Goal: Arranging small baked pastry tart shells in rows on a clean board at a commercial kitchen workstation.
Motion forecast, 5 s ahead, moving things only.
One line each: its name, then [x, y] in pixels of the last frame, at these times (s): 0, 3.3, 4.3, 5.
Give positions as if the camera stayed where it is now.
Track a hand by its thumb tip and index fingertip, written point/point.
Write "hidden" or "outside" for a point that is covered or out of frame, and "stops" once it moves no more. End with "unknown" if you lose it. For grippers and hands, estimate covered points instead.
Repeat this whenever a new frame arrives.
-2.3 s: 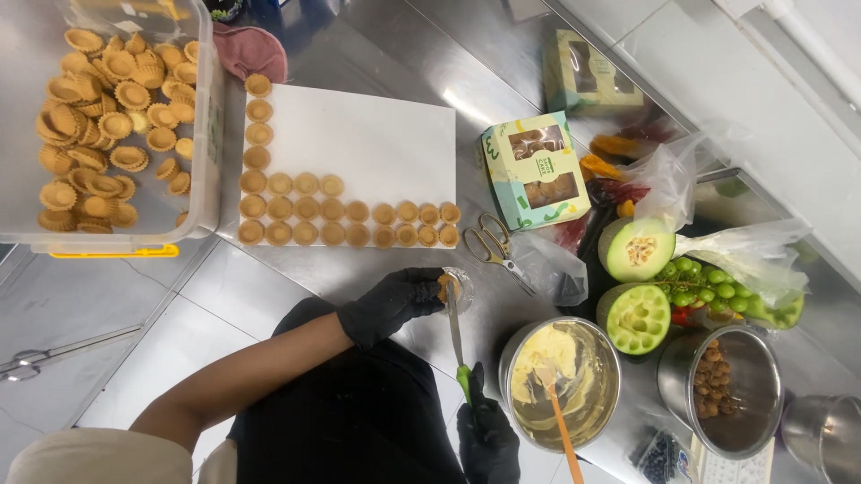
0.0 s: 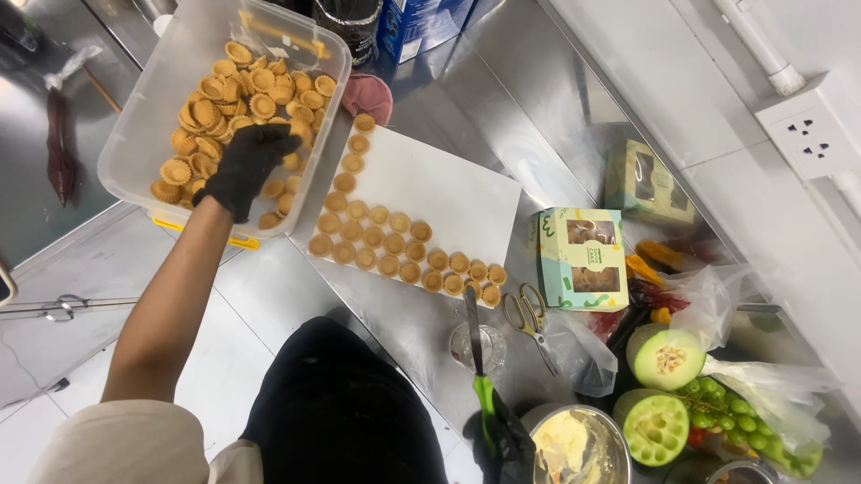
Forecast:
green-handled knife: [479, 366] [458, 324] [529, 392] [521, 370]
small baked tart shell: [300, 132] [440, 241] stops
small baked tart shell: hidden [441, 258] [465, 244] [458, 245]
left hand: [294, 152]/[295, 140] [426, 263]/[436, 253] [454, 249]/[459, 243] [257, 121]/[246, 114]
right hand: [498, 444]/[486, 423] [464, 391]/[474, 381] [527, 441]/[533, 422] [528, 436]/[531, 415]

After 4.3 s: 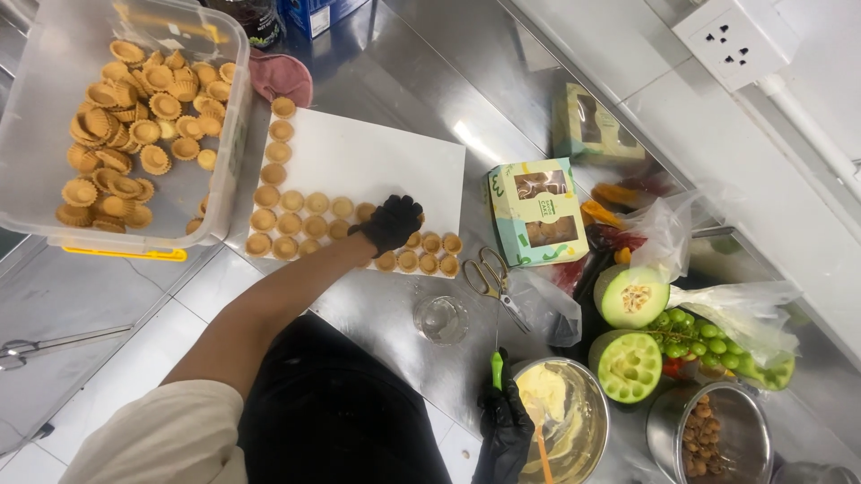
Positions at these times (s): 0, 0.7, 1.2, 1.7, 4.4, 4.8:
green-handled knife: [496, 352] [489, 333] [452, 315] [401, 291] [470, 356] [455, 346]
small baked tart shell: hidden hidden [243, 131] [377, 213] [430, 222] [430, 222]
left hand: [407, 223]/[411, 216] [159, 116]/[146, 109] [225, 146]/[231, 136] [352, 224]/[365, 216] [120, 193]/[111, 181] [295, 185]/[295, 175]

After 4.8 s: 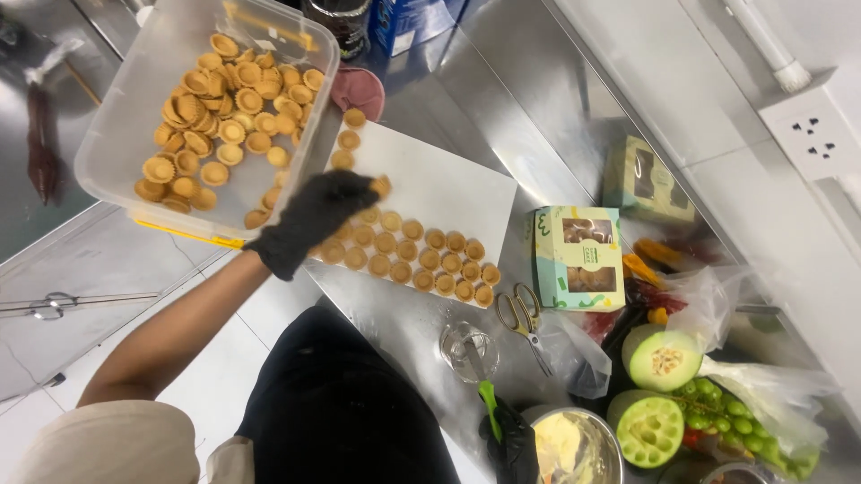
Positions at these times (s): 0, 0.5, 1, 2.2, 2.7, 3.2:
green-handled knife: [483, 379] [510, 432] [494, 404] [495, 420] hidden hidden
small baked tart shell: [381, 187] [474, 324] [496, 339] [512, 250] [491, 257] [491, 257]
left hand: [371, 204]/[371, 194] [454, 343]/[467, 328] [483, 341]/[489, 340] [496, 264]/[512, 258] [234, 172]/[226, 171] [335, 199]/[343, 185]
right hand: [502, 416]/[492, 401] outside/[526, 464] [501, 463]/[498, 456] [502, 478]/[503, 454] unknown

